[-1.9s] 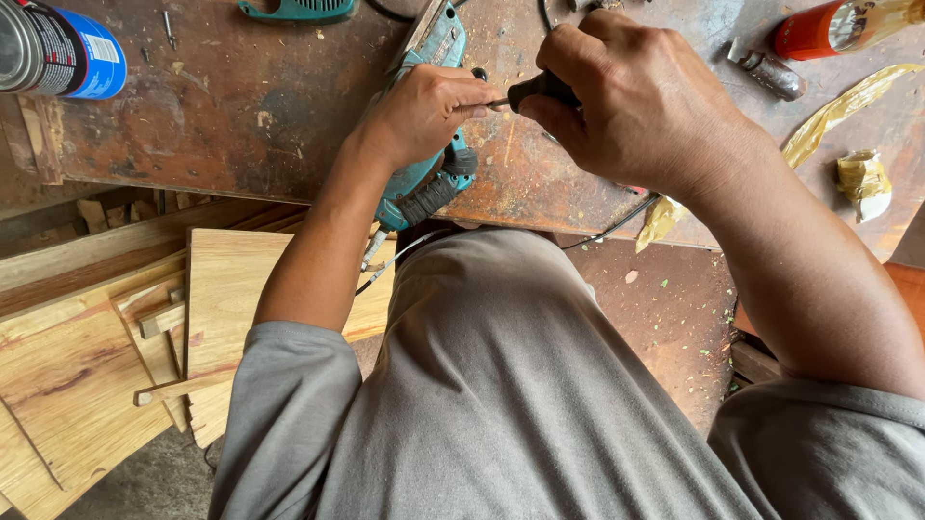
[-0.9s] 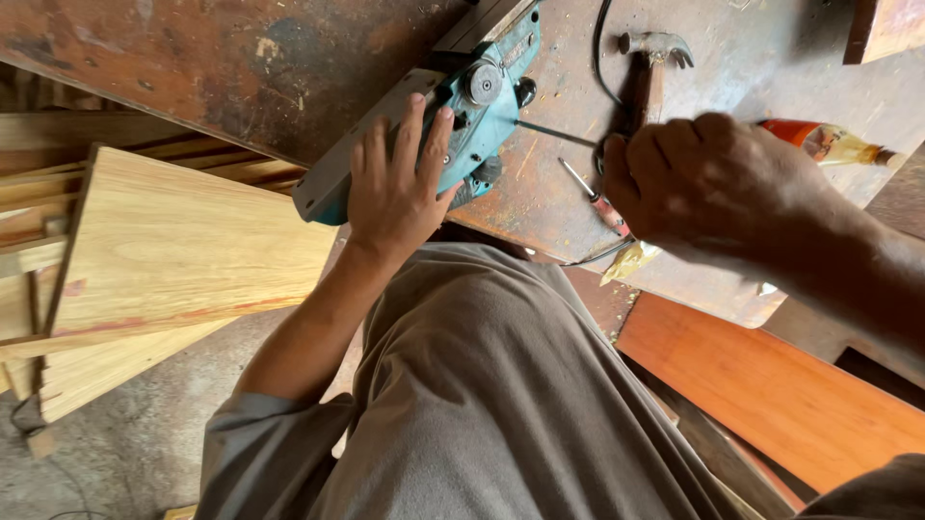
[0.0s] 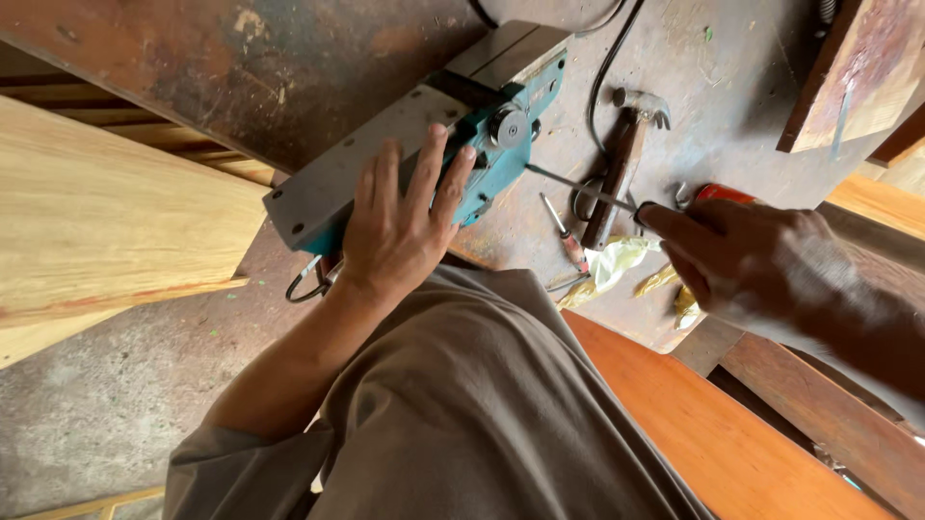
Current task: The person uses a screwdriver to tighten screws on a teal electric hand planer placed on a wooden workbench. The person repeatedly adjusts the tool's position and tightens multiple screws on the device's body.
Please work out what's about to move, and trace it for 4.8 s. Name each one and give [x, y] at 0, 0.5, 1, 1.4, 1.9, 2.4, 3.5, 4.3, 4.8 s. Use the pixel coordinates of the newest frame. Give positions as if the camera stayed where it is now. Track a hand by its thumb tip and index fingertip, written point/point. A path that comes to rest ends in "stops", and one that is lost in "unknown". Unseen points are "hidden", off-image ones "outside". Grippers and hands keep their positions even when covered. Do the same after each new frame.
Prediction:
teal electric hand planer: [431, 142] [429, 145] [422, 143] [420, 147] [463, 169] [454, 162] [436, 151] [566, 114] [512, 109]
black-handled screwdriver: [619, 204] [620, 209] [613, 207] [607, 211] [664, 211] [558, 189] stops
red-handled screwdriver: [567, 238] [567, 238] [567, 238] [567, 238] [567, 238] [572, 231] [539, 259] hidden hidden
left hand: [451, 192]/[466, 136] [455, 216]/[461, 150] [452, 216]/[456, 151] [457, 215]/[462, 148] [460, 230]/[468, 150] [476, 207]/[456, 200] [465, 198]/[456, 193] [495, 174]/[498, 167] [451, 174]/[457, 163]
right hand: [677, 228]/[649, 202] [662, 251]/[635, 224] [663, 240]/[634, 212] [648, 241]/[626, 206] [674, 266]/[695, 231] [583, 259]/[596, 246] [565, 308]/[563, 292] [563, 233]/[596, 198] [492, 246]/[515, 184]

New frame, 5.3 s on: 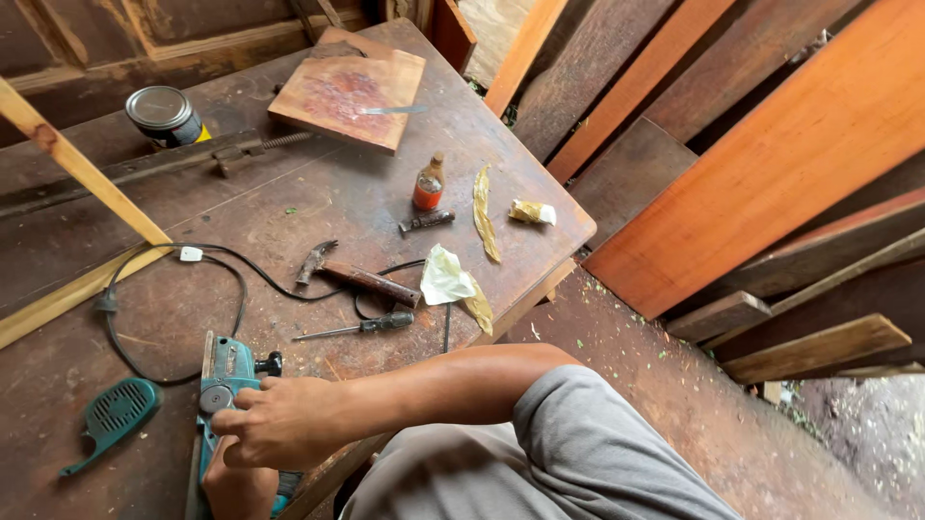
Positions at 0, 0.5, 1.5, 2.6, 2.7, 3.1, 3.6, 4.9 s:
teal electric hand planer: [228, 419] [219, 422] [238, 419] [253, 414] [250, 419] [224, 421] [223, 445] [230, 443]
red-handled screwdriver: hidden hidden hidden hidden hidden [269, 378] [280, 364] [275, 352]
left hand: [259, 437]/[250, 425] [249, 440]/[243, 426] [267, 442]/[246, 427] [291, 431]/[237, 419] [290, 436]/[230, 420] [268, 465]/[194, 452] [280, 455]/[200, 464] [282, 445]/[211, 452]
right hand: [248, 461]/[229, 454] [237, 460]/[227, 443] [219, 454]/[183, 448] [256, 424]/[213, 404] [270, 412]/[234, 375] [232, 415]/[201, 408] [240, 395]/[225, 395] [230, 396]/[227, 379]

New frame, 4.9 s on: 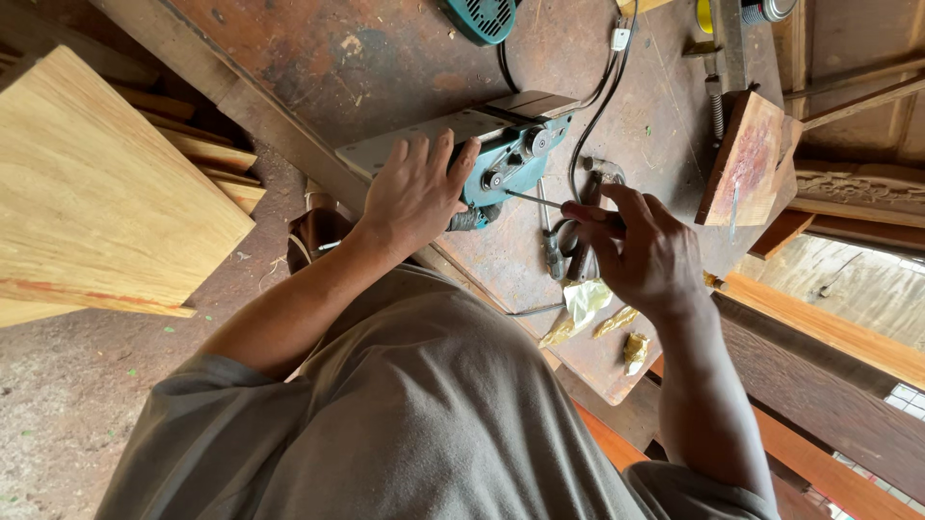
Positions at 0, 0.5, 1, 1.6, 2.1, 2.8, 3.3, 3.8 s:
teal electric hand planer: [474, 156] [473, 157] [470, 161] [456, 157] stops
red-handled screwdriver: [567, 208] [559, 213] [557, 210] [542, 207] [551, 214] [551, 216] stops
left hand: [461, 208]/[469, 137] [465, 215]/[472, 140] [465, 213]/[472, 143] [484, 205]/[477, 142] [475, 190]/[483, 141] [477, 189]/[485, 141] [478, 190]/[486, 145] [481, 195]/[486, 155]
right hand: [588, 213]/[597, 203] [564, 233]/[591, 218] [572, 231]/[577, 216] [559, 225]/[569, 213] [563, 230]/[575, 211] [571, 225]/[578, 201] [568, 231]/[575, 222] [579, 251]/[564, 225]

